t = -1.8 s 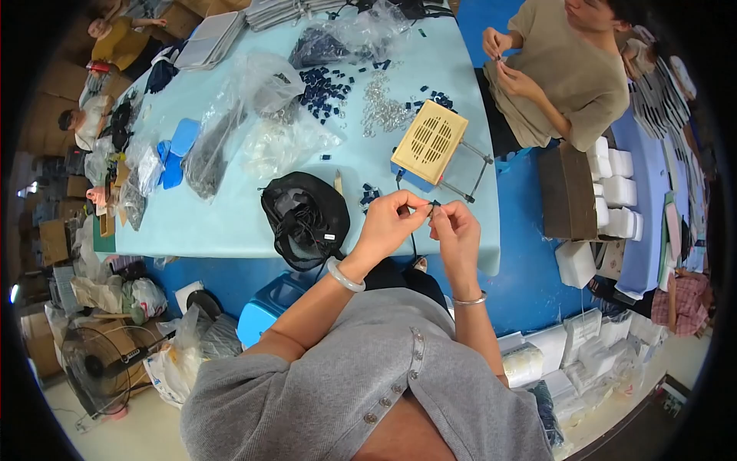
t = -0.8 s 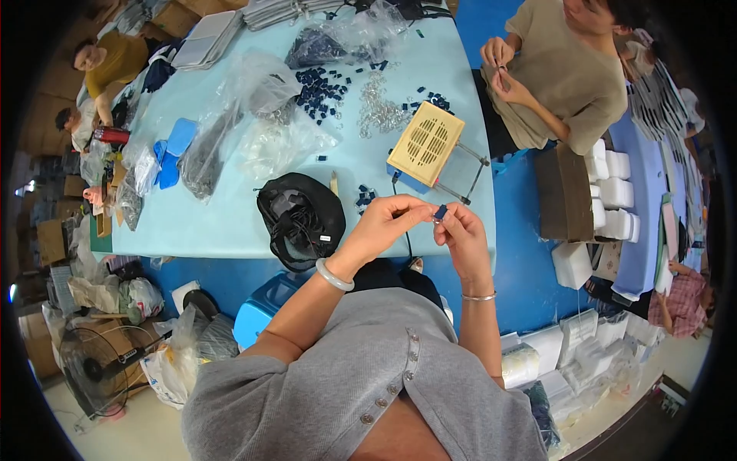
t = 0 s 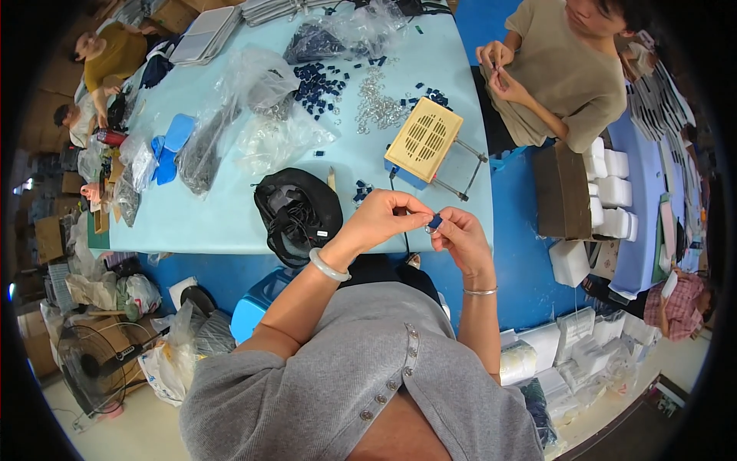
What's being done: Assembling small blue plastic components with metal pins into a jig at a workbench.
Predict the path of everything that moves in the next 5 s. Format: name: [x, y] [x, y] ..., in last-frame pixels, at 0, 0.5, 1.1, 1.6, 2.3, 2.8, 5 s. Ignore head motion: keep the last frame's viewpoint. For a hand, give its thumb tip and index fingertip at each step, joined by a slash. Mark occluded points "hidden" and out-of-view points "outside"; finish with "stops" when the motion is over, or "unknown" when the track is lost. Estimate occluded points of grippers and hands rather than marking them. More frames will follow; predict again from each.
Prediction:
small navy ribbon tab with metal ring: [434, 224] [437, 230] [437, 213] [440, 211] [435, 242] [440, 232] [479, 181]
left hand: [426, 218]/[428, 215] [429, 223]/[432, 219] [428, 214]/[427, 208] [426, 212]/[430, 205] [426, 244]/[426, 239] [432, 235]/[435, 233] [409, 236]/[414, 232]
right hand: [439, 220]/[435, 223] [442, 226]/[443, 227] [444, 216]/[443, 211] [436, 219]/[443, 214] [434, 245]/[440, 244] [441, 237]/[443, 234] [481, 183]/[485, 178]

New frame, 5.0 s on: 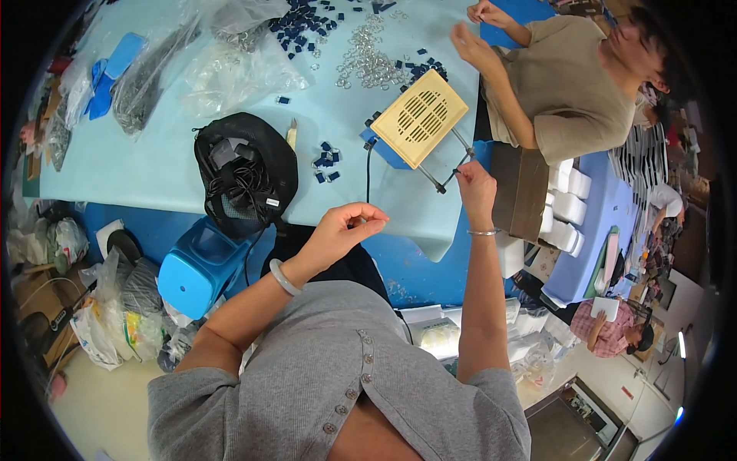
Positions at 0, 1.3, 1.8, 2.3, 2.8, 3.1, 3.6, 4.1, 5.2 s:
small navy ribbon tab with metal ring: [456, 171] [424, 207] [427, 222] [414, 218] [415, 220] [414, 221] [406, 226] [410, 230] [414, 215]
left hand: [382, 226]/[386, 221] [411, 210]/[409, 205] [421, 222]/[418, 220] [402, 215]/[400, 211] [402, 223]/[409, 211] [403, 226]/[404, 218] [397, 225]/[399, 218] [402, 233]/[403, 225] [404, 225]/[403, 215]
right hand: [458, 173]/[463, 170] [422, 216]/[431, 207] [429, 227]/[432, 221] [415, 224]/[420, 226] [412, 225]/[414, 226] [408, 226]/[414, 229] [402, 231]/[405, 230] [404, 234]/[408, 235] [413, 222]/[419, 216]

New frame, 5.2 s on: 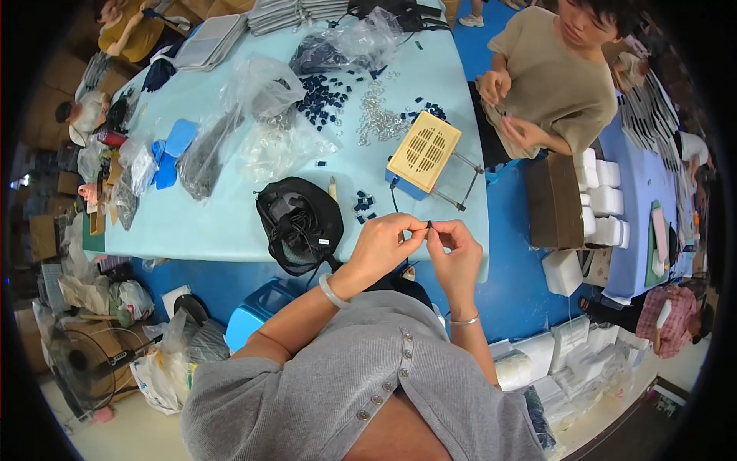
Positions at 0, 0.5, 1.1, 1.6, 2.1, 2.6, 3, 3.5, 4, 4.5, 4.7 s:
small navy ribbon tab with metal ring: [430, 225] [423, 234] [430, 227] [437, 227] [485, 198] [479, 193] [478, 195] [475, 191] [439, 206] [425, 226] [431, 228]
left hand: [422, 234]/[420, 226] [417, 238]/[410, 233] [421, 230]/[420, 228] [428, 231]/[428, 226] [418, 235]/[423, 232] [406, 238]/[411, 233] [404, 237]/[411, 234] [405, 235]/[411, 232] [427, 212]/[433, 198] [419, 225]/[420, 223] [427, 225]/[428, 226]
right hand: [431, 231]/[435, 226] [427, 234]/[430, 232] [430, 234]/[434, 226] [436, 235]/[442, 230] [487, 200]/[490, 195] [483, 194]/[485, 187] [482, 194]/[482, 188] [478, 192]/[480, 185] [445, 210]/[444, 204] [425, 230]/[432, 226] [433, 229]/[434, 225]

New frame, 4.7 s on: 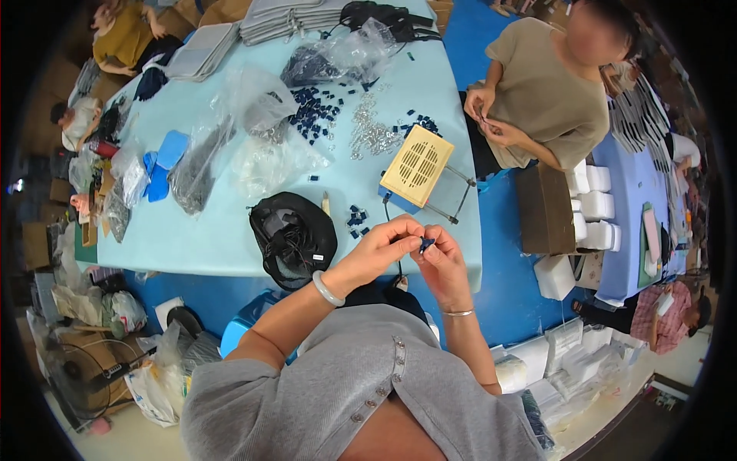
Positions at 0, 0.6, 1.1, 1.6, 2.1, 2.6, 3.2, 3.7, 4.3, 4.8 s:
small navy ribbon tab with metal ring: [425, 244] [421, 248] [422, 249] [416, 254] [435, 244] [430, 241] [427, 233] [427, 226] [436, 243] [425, 231]
left hand: [421, 242]/[422, 243] [414, 247]/[417, 244] [412, 248]/[417, 243] [415, 246]/[416, 249] [423, 242]/[428, 235] [423, 237]/[423, 237] [419, 233]/[420, 230] [418, 230]/[419, 225] [418, 247]/[426, 243] [421, 237]/[424, 226]
right hand: [427, 246]/[428, 241] [418, 256]/[425, 254] [420, 255]/[425, 255] [417, 262]/[422, 263] [440, 248]/[439, 243] [427, 249]/[433, 238] [425, 240]/[431, 230] [433, 235]/[438, 224] [435, 248]/[440, 235] [434, 238]/[436, 235]

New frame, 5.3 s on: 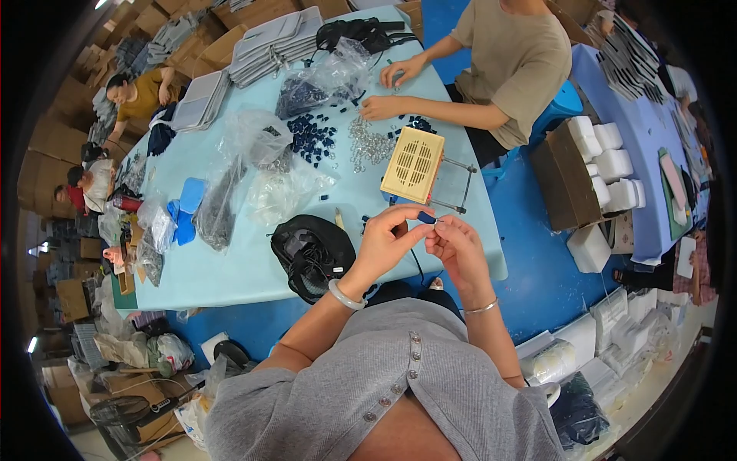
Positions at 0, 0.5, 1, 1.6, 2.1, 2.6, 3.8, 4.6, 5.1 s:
left hand: [426, 229]/[425, 215] [424, 230]/[425, 212] [423, 232]/[427, 216] [423, 229]/[425, 214] [419, 222]/[422, 208] [411, 215]/[426, 214] [419, 218]/[418, 209] stops

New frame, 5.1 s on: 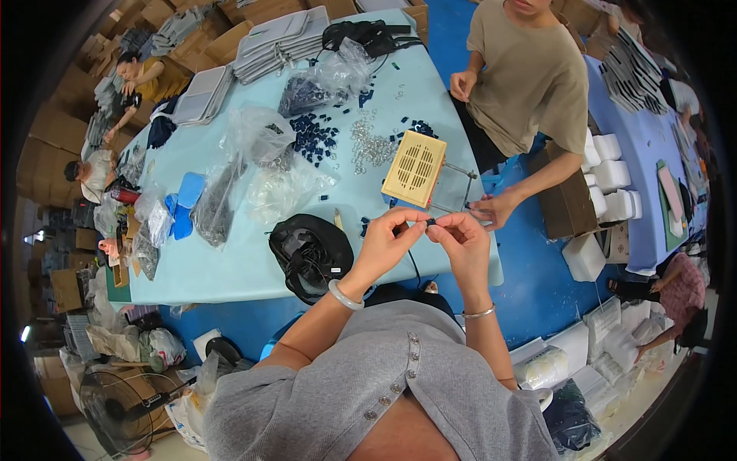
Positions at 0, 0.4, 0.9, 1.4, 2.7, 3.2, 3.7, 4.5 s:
small navy ribbon tab with metal ring: [431, 221] [426, 224] [424, 222] [430, 223] [480, 200] stops
left hand: [421, 227]/[424, 221] [421, 219]/[422, 218] [417, 215]/[420, 218] [422, 219]/[424, 222] [400, 238]/[411, 240] stops
right hand: [434, 228]/[439, 223] [426, 231]/[434, 220] [430, 228]/[433, 225] [432, 228]/[434, 227] [483, 199]/[486, 198] stops

